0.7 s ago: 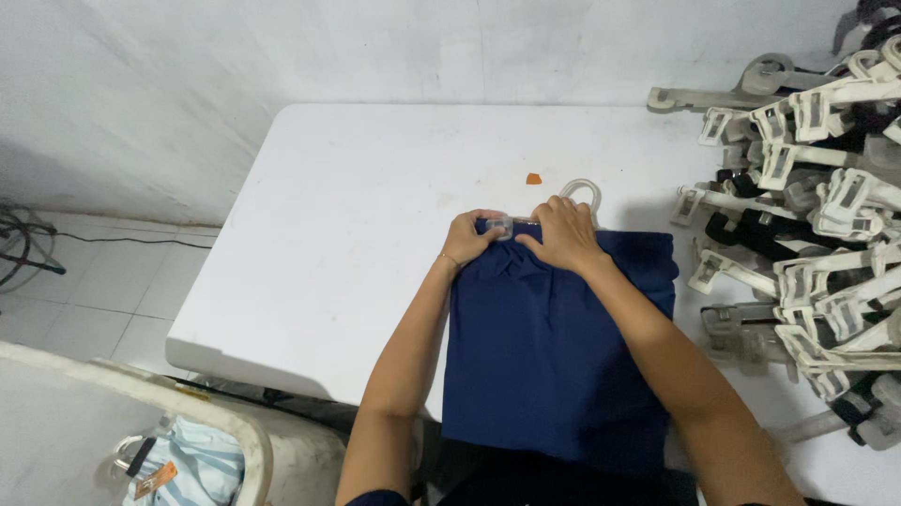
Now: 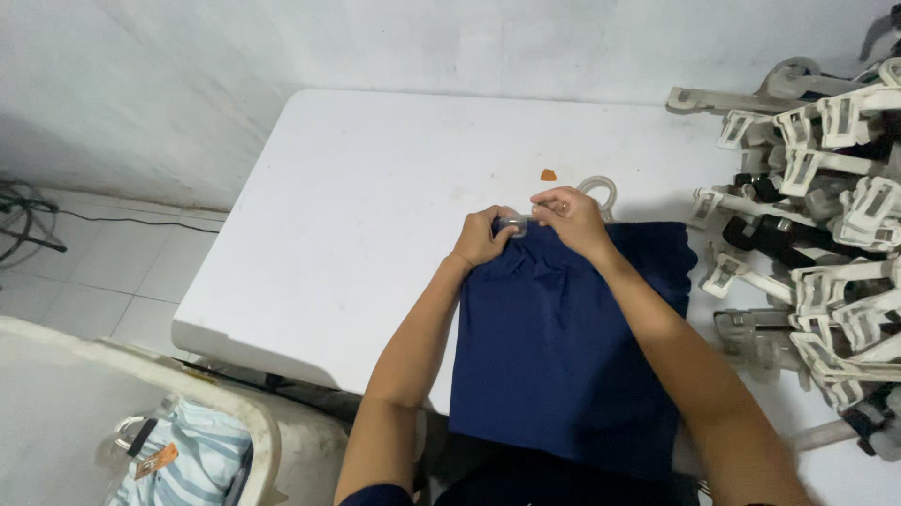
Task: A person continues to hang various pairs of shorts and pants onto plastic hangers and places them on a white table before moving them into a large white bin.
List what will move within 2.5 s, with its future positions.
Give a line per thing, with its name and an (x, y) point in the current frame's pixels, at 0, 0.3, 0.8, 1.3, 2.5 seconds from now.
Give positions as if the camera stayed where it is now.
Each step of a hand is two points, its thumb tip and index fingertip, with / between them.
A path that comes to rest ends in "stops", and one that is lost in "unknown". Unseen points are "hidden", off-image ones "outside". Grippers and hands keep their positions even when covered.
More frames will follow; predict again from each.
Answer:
left hand: (521, 235)/(514, 224) (521, 236)/(514, 226) (521, 235)/(513, 226) (519, 236)/(515, 215) (515, 250)/(503, 199)
right hand: (535, 218)/(535, 207) (527, 220)/(528, 206) (521, 215)/(518, 201) (507, 223)/(507, 219) (514, 251)/(512, 228)

